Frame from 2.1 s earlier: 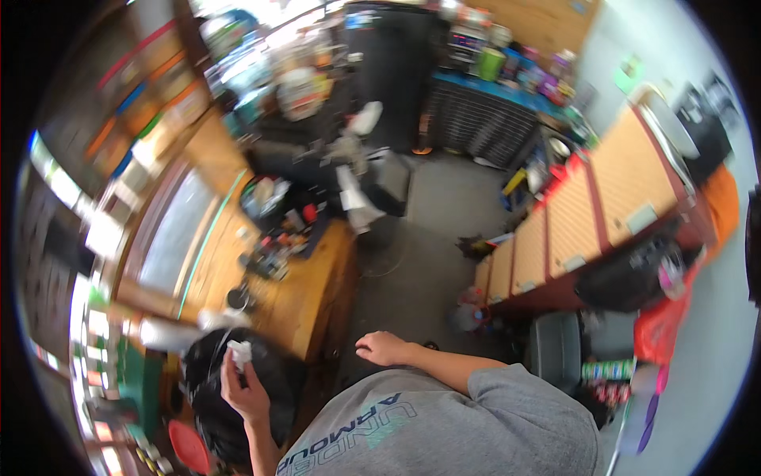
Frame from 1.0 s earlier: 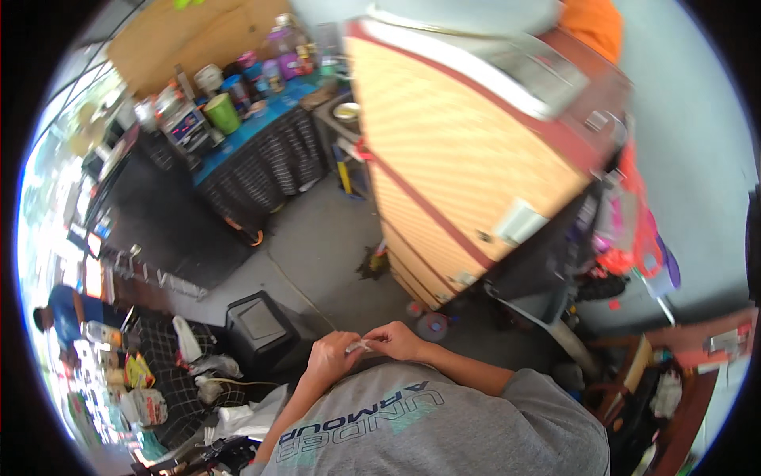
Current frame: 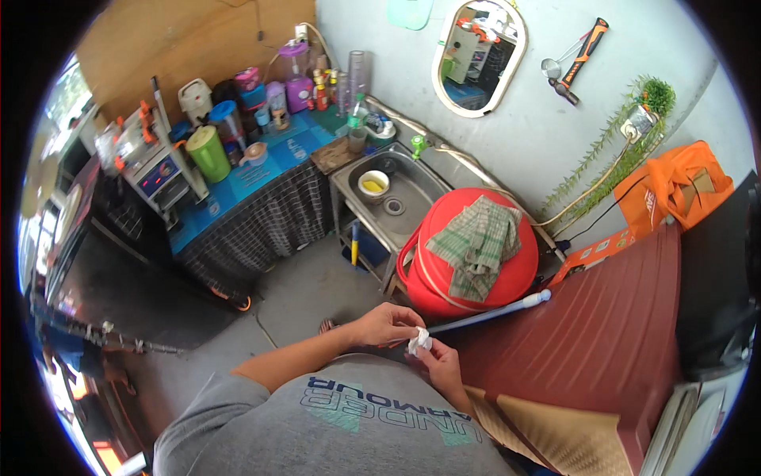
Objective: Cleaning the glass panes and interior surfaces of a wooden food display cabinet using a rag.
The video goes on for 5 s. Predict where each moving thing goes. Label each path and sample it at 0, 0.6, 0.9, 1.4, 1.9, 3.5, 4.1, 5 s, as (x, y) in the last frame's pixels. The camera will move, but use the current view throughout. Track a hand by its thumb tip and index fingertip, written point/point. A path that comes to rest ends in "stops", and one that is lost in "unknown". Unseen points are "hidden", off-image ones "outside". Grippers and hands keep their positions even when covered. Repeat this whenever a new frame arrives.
crumpled white tissue: (420, 342) (388, 216) (401, 193) (412, 190) (435, 178) outside outside hidden
green checkered rag: (476, 244) (476, 244) (476, 244) (476, 244) (476, 244) outside outside outside
left hand: (415, 324)/(421, 321) (427, 156)/(421, 151) (428, 155)/(412, 161) (422, 162)/(416, 155) (432, 176)/(437, 175) outside outside unknown
right hand: (418, 345)/(412, 338) (388, 216)/(384, 218) (406, 191)/(404, 191) (413, 190)/(411, 189) (434, 185)/(437, 187) outside outside outside

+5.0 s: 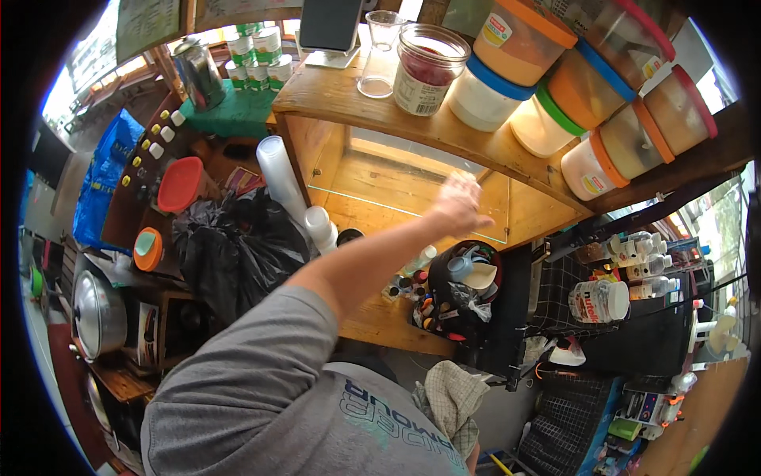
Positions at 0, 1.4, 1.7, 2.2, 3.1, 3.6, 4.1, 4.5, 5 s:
crumpled white tissue: (461, 181) hidden hidden hidden (305, 298) (278, 311) (281, 308) (291, 317) (281, 323)
green checkered rag: (452, 402) (407, 424) (407, 400) (377, 393) (392, 178) (468, 196) (487, 196) (392, 157) (391, 129)
left hand: (486, 210)/(467, 176) (470, 163)/(441, 136) (403, 183)/(396, 159) (486, 220)/(497, 208) (294, 317)/(305, 301) (277, 322)/(284, 308) (276, 320)/(282, 307) (283, 329)/(289, 317) (274, 333)/(280, 322)
right hand: (457, 427)/(448, 421) (420, 443)/(415, 432) (424, 410)/(418, 392) (396, 422)/(386, 399) (375, 168)/(377, 171) (458, 172)/(465, 177) (474, 164)/(487, 169) (383, 151)/(392, 145) (366, 128)/(372, 129)

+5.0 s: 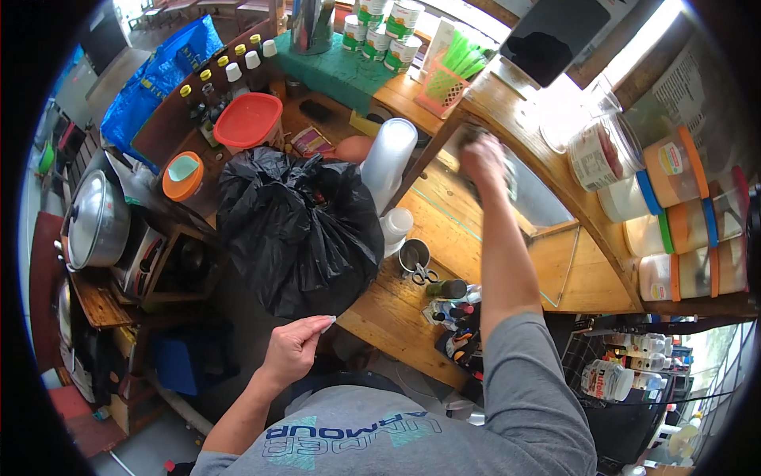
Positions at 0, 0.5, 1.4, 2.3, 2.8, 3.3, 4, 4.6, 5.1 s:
crumpled white tissue: (331, 320) (329, 331) (332, 336) (343, 341) (333, 337) (334, 335) (325, 337) (320, 350) (337, 349)
green checkered rag: (490, 161) (519, 207) (558, 240) (503, 195) (569, 219) (487, 146) (520, 156) (553, 196) (468, 177)
left hand: (319, 328)/(330, 318) (317, 337)/(327, 328) (321, 341)/(331, 333) (332, 345)/(343, 337) (322, 344)/(331, 336) (323, 342)/(332, 333) (318, 344)/(325, 332) (311, 355)/(322, 343) (326, 353)/(336, 343)
right hand: (473, 150)/(474, 153) (513, 207)/(523, 191) (560, 213)/(563, 217) (491, 177)/(494, 172) (563, 216)/(570, 224) (467, 137)/(477, 126) (509, 172)/(510, 166) (548, 196)/(555, 193) (452, 181)/(458, 166)

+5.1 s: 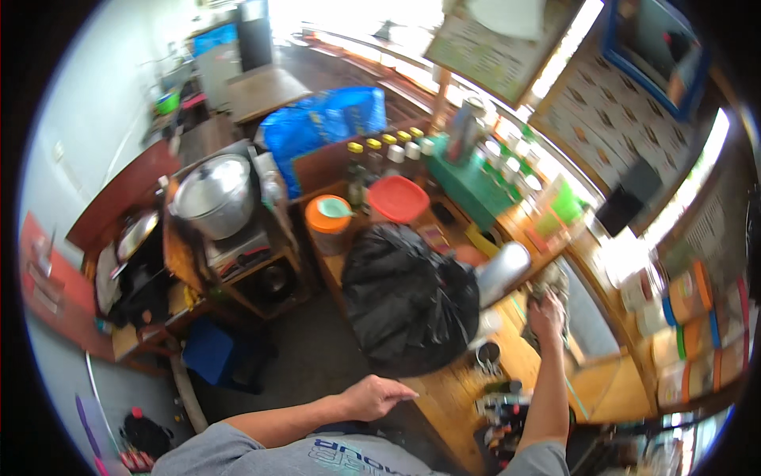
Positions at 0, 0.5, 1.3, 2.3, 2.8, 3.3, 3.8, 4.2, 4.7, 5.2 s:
crumpled white tissue: (413, 396) (396, 390) (414, 382) (406, 363) (425, 366) (429, 380) (427, 376) (422, 374) (416, 369) (413, 373)
green checkered rag: (547, 297) (597, 364) (532, 341) (545, 321) (545, 344) hidden hidden hidden hidden (561, 366)
left hand: (402, 396)/(414, 392) (389, 389)/(399, 386) (400, 381)/(411, 378) (400, 362)/(409, 360) (417, 364)/(427, 363) (420, 376)/(430, 376) (419, 373)/(429, 372) (414, 372)/(425, 371) (410, 367)/(419, 365) (408, 370)/(417, 368)
right hand: (535, 299)/(541, 288) (597, 347)/(599, 349) (546, 343)/(544, 328) (568, 325)/(567, 309) (563, 348)/(565, 330) unknown

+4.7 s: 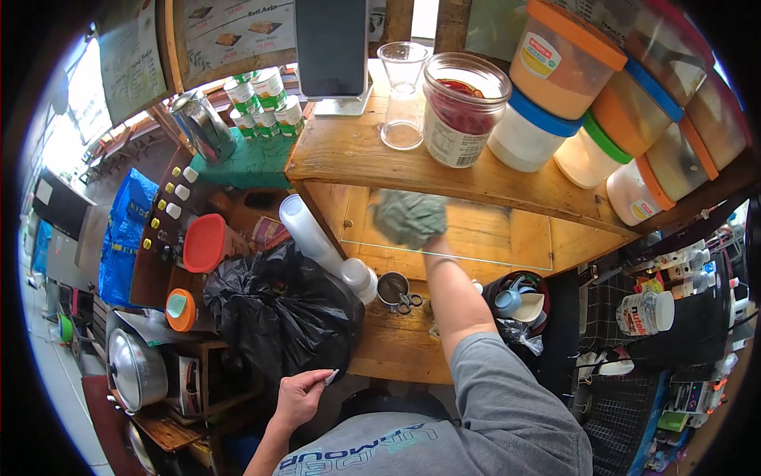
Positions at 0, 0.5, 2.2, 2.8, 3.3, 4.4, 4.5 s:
crumpled white tissue: (332, 376) (333, 381) (355, 389) (350, 390) (347, 391) (338, 396) (336, 395)
green checkered rag: hidden (473, 251) (478, 251) (448, 219) (521, 225) (551, 187) (550, 183)
left hand: (324, 379)/(331, 370) (326, 382)/(332, 374) (348, 392)/(354, 383) unknown

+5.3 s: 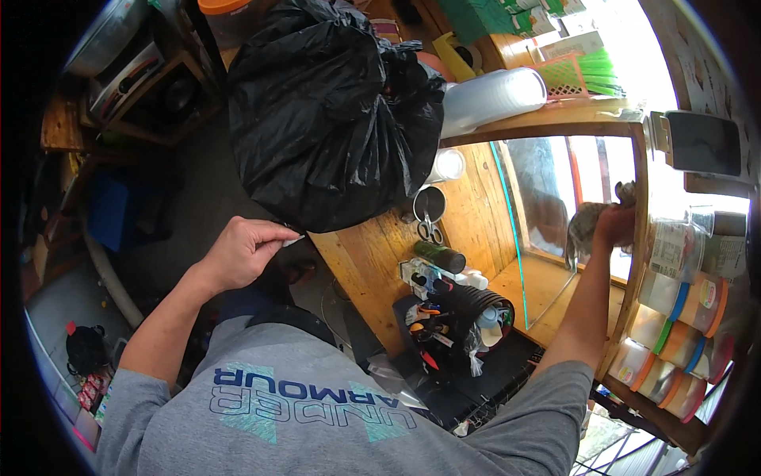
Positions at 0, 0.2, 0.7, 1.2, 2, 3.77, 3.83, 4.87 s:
crumpled white tissue: (293, 239) (303, 241) (377, 292) (461, 219) (474, 207) stops
green checkered rag: (591, 226) (586, 206) (525, 288) (434, 397) (360, 404) (373, 436) (364, 428) (359, 415)
green checkered rag: hidden hidden hidden hidden hidden (429, 400) (432, 396) (449, 231)
small metal cup: (429, 203) (429, 203) (429, 203) (422, 204) (412, 206) (387, 232) stops
small scissors: (428, 228) (428, 228) (428, 228) (428, 228) (418, 228) (383, 255) stops
left hand: (285, 240)/(299, 234) (291, 239)/(306, 234) (366, 284)/(380, 283) (467, 215)/(469, 212) (406, 207)/(419, 209) (454, 400)/(459, 389) (437, 409)/(449, 396) (474, 209)/(480, 210)
right hand: (618, 199)/(627, 191) (590, 185)/(594, 174) (569, 255)/(572, 251) (481, 402)/(478, 380) (408, 412)/(403, 396) (404, 416)/(410, 402) (397, 420)/(402, 400) (365, 430)/(352, 416)

